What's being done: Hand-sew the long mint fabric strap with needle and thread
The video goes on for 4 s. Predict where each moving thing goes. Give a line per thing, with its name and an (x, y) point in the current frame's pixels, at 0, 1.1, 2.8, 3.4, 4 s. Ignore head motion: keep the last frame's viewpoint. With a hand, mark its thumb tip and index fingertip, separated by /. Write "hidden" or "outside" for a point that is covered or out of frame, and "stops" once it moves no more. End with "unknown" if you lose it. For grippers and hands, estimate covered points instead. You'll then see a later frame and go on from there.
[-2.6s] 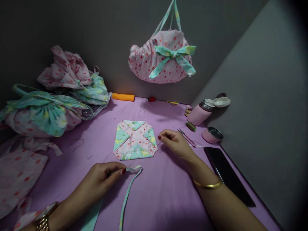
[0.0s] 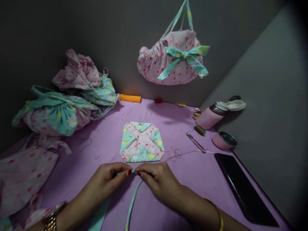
long mint fabric strap: (134, 171) (135, 173) (133, 162) (143, 181) (143, 174)
sewing needle with thread: (135, 171) (133, 172) (124, 156) (138, 170) (203, 133)
left hand: (131, 171)/(136, 175) (130, 175)/(133, 178) (122, 157)/(126, 159) (132, 177)/(137, 181) (133, 170)/(133, 179)
right hand: (140, 173)/(132, 175) (139, 175)/(132, 171) (229, 174)/(218, 168) (139, 163)/(141, 165) (200, 125)/(200, 127)

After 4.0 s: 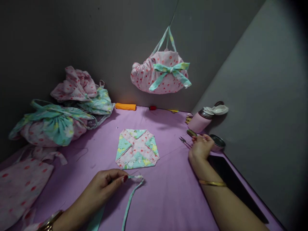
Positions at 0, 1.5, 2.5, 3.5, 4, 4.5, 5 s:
long mint fabric strap: (138, 179) (128, 176) (127, 175) (128, 175) (128, 175) (127, 173) (126, 172)
sewing needle with thread: (193, 137) (133, 173) hidden hidden hidden (130, 172) (133, 171)
left hand: (128, 176)/(129, 185) (127, 175)/(129, 181) (125, 172)/(128, 177) (131, 182)/(133, 186) (131, 182)/(127, 193) (129, 178)/(128, 179) (124, 174)/(127, 178)
right hand: (190, 129)/(190, 131) (123, 196)/(130, 200) (132, 178)/(129, 179) (129, 179)/(130, 177) (130, 174)/(132, 174) (129, 179)/(127, 182) (128, 181)/(130, 185)

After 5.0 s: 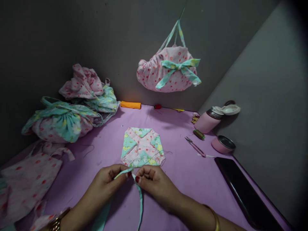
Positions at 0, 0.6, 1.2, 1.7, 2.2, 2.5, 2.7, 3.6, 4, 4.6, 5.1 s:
long mint fabric strap: (132, 171) (136, 171) (139, 170) (138, 175) (137, 175) (137, 175) (137, 179) (136, 175) (135, 177) (136, 177) (138, 175)
sewing needle with thread: (138, 170) (141, 169) (156, 150) (141, 174) hidden hidden hidden hidden (137, 177) (141, 172) (144, 167)
left hand: (130, 173)/(133, 177) (133, 175)/(135, 182) (132, 173)/(135, 177) (132, 181)/(140, 177) (130, 178)/(135, 175) (130, 178)/(134, 178) (130, 180)/(136, 177) (130, 178)/(135, 180) (133, 177)/(135, 181) (131, 175)/(134, 179) (130, 174)/(133, 177)
right hand: (134, 180)/(136, 185) (141, 173)/(136, 165) (157, 152)/(160, 160) (140, 176)/(140, 177) (144, 176)/(145, 181) (139, 179)/(139, 178) (140, 180)/(139, 186) (144, 178)/(144, 184) (141, 177)/(140, 183) (144, 171)/(142, 173) (146, 167)/(145, 174)

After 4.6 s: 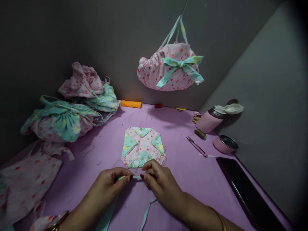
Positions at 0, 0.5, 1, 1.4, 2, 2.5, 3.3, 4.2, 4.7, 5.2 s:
long mint fabric strap: (137, 178) (139, 176) (138, 178) (136, 178) (135, 177) (135, 177) (137, 176) (137, 176) (131, 179) (132, 184)
sewing needle with thread: (141, 173) (144, 168) (140, 171) (138, 176) (137, 175) (136, 176) (136, 174) (127, 166) (128, 171) (130, 177)
left hand: (131, 176)/(135, 179) (130, 175)/(133, 178) (132, 177)/(136, 181) (130, 178)/(136, 180) (131, 176)/(136, 179) (131, 178)/(136, 180) (135, 179)/(140, 184) (125, 164)/(129, 168) (124, 169)/(127, 169) (125, 177)/(131, 177)
right hand: (144, 172)/(143, 173) (146, 167)/(146, 174) (142, 175)/(140, 174) (142, 179)/(138, 185) (142, 180)/(134, 177) (142, 182)/(131, 177) (136, 179)/(131, 168) (153, 199)/(152, 206) unknown

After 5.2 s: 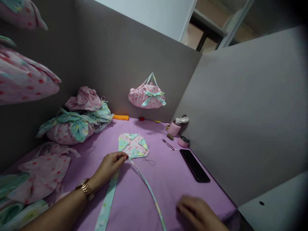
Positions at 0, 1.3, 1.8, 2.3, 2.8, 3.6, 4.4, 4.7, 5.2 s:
long mint fabric strap: (131, 162) (130, 157) (134, 159) (132, 157) (134, 156) (134, 157) (129, 157) stops
sewing needle with thread: (129, 158) (126, 152) (127, 154) (129, 151) (161, 132) (147, 135) hidden hidden hidden
left hand: (127, 157)/(129, 160) (125, 152)/(123, 153) (126, 151)/(126, 154) (127, 155)/(130, 159) (129, 155)/(129, 161) (129, 156)/(128, 163) (128, 154)/(128, 159) (127, 153)/(127, 158) (129, 157)/(129, 159)
right hand: (176, 204)/(177, 215) (185, 144)/(187, 150) (179, 154)/(178, 154) (128, 150)/(129, 152) (161, 126)/(165, 130) (147, 136)/(148, 138) (129, 163)/(132, 166) (131, 158)/(134, 163) (130, 161)/(132, 164)

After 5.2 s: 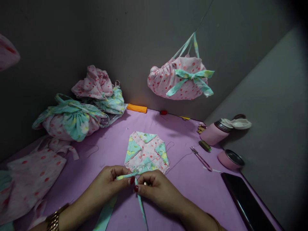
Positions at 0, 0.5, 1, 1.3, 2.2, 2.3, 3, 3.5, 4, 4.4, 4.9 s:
long mint fabric strap: (135, 176) (132, 174) (134, 172) (137, 174) (138, 177) (138, 178) (141, 187) stops
left hand: (135, 180)/(136, 182) (128, 172)/(132, 173) (130, 174)/(133, 177) (135, 179)/(136, 183) (135, 180)/(141, 186) (134, 182)/(141, 183) (135, 190)/(130, 199) (134, 191)/(131, 199) (134, 191)/(130, 199) (138, 188)/(144, 178) (137, 189)/(139, 195)
right hand: (135, 189)/(137, 195) (133, 204)/(136, 208) (140, 182)/(137, 171) (141, 172)/(143, 181) (141, 175)/(140, 175) (139, 181)/(139, 184) (149, 188)/(149, 194) (152, 187)/(150, 193) (156, 188)/(149, 192) stops

